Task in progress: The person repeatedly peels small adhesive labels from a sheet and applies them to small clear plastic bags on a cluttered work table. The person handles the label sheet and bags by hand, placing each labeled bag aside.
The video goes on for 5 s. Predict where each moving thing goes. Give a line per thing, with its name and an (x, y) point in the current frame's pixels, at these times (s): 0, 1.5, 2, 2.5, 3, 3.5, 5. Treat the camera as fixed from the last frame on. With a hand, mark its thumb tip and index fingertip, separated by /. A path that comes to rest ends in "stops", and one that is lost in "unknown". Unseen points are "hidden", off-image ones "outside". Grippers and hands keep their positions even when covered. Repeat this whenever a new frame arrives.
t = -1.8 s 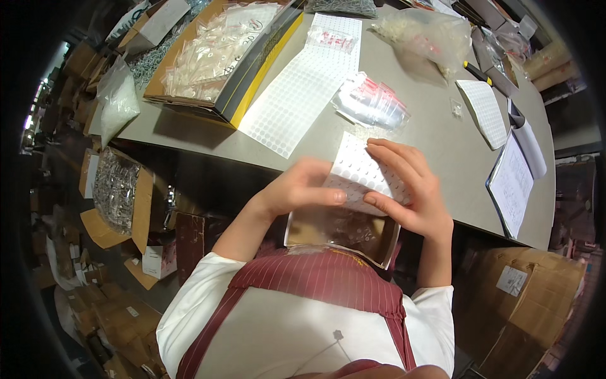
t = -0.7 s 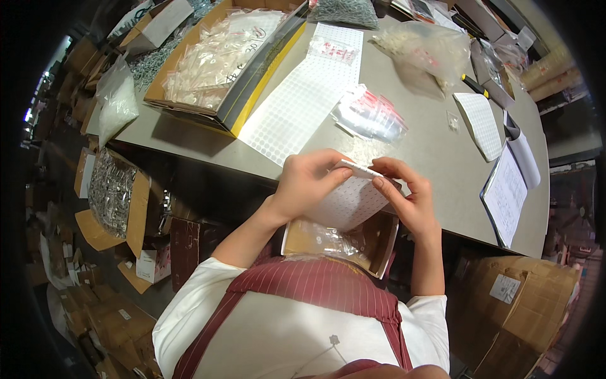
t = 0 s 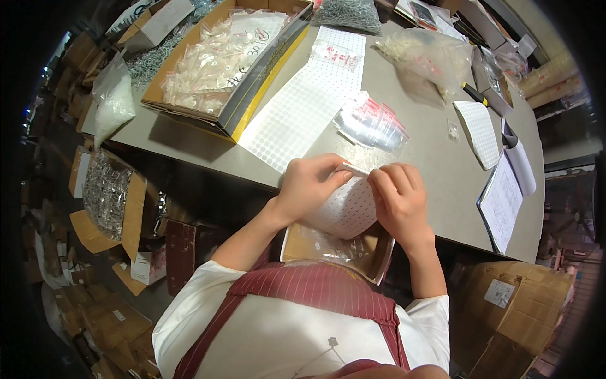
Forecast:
small clear zip bag: hidden (408, 142) (425, 158) hidden hidden hidden hidden
small clear zip bag: hidden hidden hidden hidden hidden (393, 134) (404, 145)
right hand: (377, 185)/(375, 177) (422, 144)/(431, 142) (365, 173)/(365, 164) (396, 148)/(395, 142) (419, 140)/(423, 133) (402, 130)/(406, 124) (402, 134)/(403, 131)

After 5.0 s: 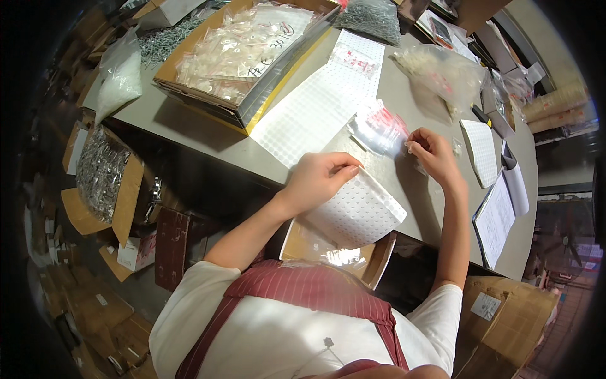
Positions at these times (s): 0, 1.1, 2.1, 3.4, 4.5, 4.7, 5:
white sheet of small round labels: (360, 208) (358, 207) (354, 201) (356, 201) (355, 197) (356, 198) (352, 201)
small clear zip bag: hidden hidden hidden hidden (409, 146) (429, 164) (434, 162)
right hand: (409, 145)/(409, 143) (428, 157)/(428, 153) (389, 199)/(397, 183) (416, 156)/(416, 152) (418, 146)/(425, 143) (425, 159)/(430, 153) (395, 192)/(397, 183)

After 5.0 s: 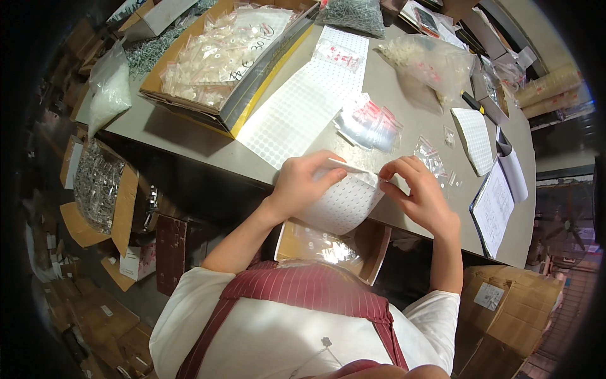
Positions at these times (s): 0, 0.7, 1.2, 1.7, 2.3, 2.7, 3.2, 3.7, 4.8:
white sheet of small round labels: (344, 197) (344, 196) (345, 195) (345, 195) (346, 195) (337, 181) (324, 170) (312, 169) (347, 192)
small clear zip bag: hidden hidden (397, 137) (392, 140) (436, 169) hidden hidden hidden hidden
bunch of small clear zip bags: hidden hidden hidden hidden (424, 157) (426, 159) (410, 176) (379, 222) (329, 247)
left hand: (342, 173)/(342, 165) (340, 170)/(339, 162) (342, 169)/(341, 162) (342, 169)/(341, 162) (339, 168)/(340, 160) (313, 149)/(317, 142) (286, 134)/(296, 126) (278, 131)/(289, 118) (344, 172)/(343, 162)
right hand: (388, 185)/(389, 176) (399, 177)/(395, 168) (406, 136)/(412, 135) (395, 137)/(396, 131) (438, 162)/(443, 154) (446, 180)/(449, 166) (418, 182)/(418, 167) (394, 206)/(380, 199) (366, 179)/(363, 169)

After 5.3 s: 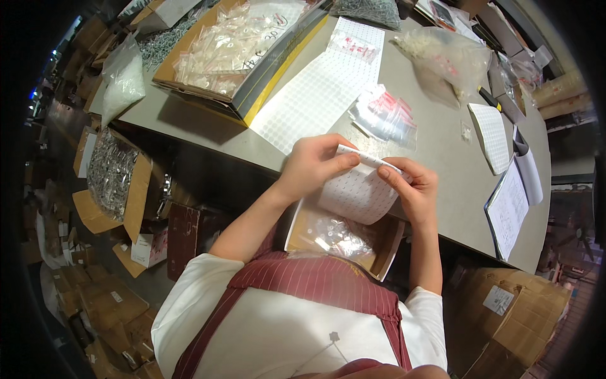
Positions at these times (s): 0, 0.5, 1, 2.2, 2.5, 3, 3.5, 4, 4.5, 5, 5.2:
white sheet of small round labels: (360, 188) (353, 193) (347, 196) (358, 186) (357, 187) (353, 193) (352, 195) (358, 187) stops
small clear zip bag: hidden hidden hidden (401, 133) (413, 136) (430, 143) (430, 143) hidden hidden hidden hidden
small clear zip bag: hidden hidden hidden hidden hidden hidden hidden (411, 130) (407, 139) (414, 137) (419, 140)
right hand: (381, 172)/(379, 166) (378, 168)/(380, 158) (375, 165)/(374, 158) (409, 130)/(412, 124) (425, 138)/(433, 137) (384, 170)/(387, 162) (388, 178)/(389, 173) (417, 126)/(418, 125) (416, 138)/(417, 130) (419, 137)/(425, 130) (426, 157)/(429, 144)

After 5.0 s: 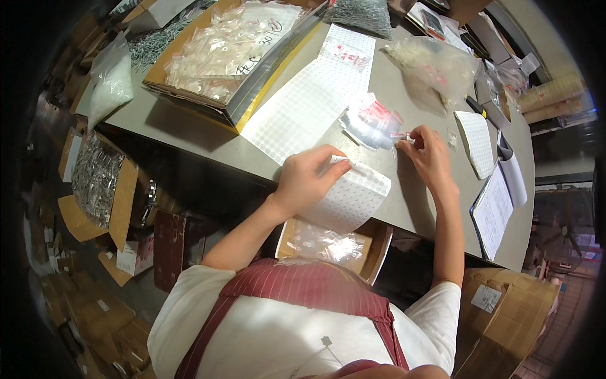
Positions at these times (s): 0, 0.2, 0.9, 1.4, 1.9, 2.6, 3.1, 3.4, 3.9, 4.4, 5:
small clear zip bag: (401, 144) (407, 148) (415, 150) (415, 150) (415, 150) (415, 150) (415, 150) (415, 150) (415, 150) hidden hidden
right hand: (406, 144)/(412, 138) (413, 163)/(416, 151) (385, 189)/(388, 176) (383, 185)/(390, 179) (418, 156)/(419, 153) (394, 184)/(397, 175) (391, 186)/(397, 181) (394, 184)/(398, 177) (394, 184)/(397, 177) (404, 159)/(407, 157) (413, 161)/(415, 155)

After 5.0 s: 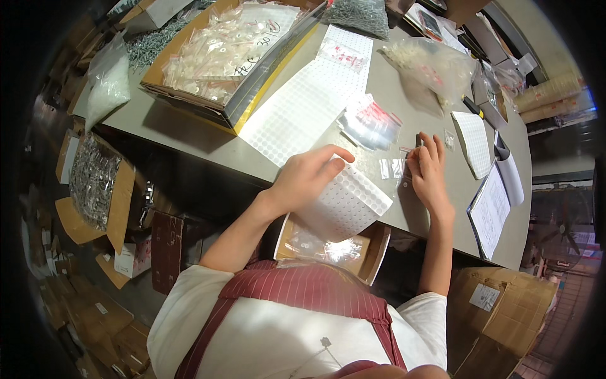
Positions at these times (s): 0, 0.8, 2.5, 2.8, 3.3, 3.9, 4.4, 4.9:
white sheet of small round labels: (346, 201) (335, 205) (346, 196) (346, 199) (343, 200) (346, 197) (307, 180) (310, 177)
bunch of small clear zip bags: (393, 170) (393, 170) (393, 170) (393, 170) (393, 170) (393, 170) (404, 175) (372, 227)
small clear zip bag: hidden hidden (393, 138) (409, 147) (407, 146) (428, 157) hidden hidden
left hand: (343, 163)/(348, 158) (345, 166)/(336, 168) (341, 162)/(343, 160) (340, 164)/(342, 161) (335, 162)/(341, 161) (327, 150)/(339, 154) (287, 122)/(306, 123) (290, 121)/(309, 124)
right hand: (411, 161)/(413, 156) (359, 172)/(361, 163) (399, 127)/(399, 121) (418, 146)/(421, 142) (413, 143)/(415, 137) (433, 158)/(436, 142) (412, 164)/(420, 143) (391, 210)/(367, 212)

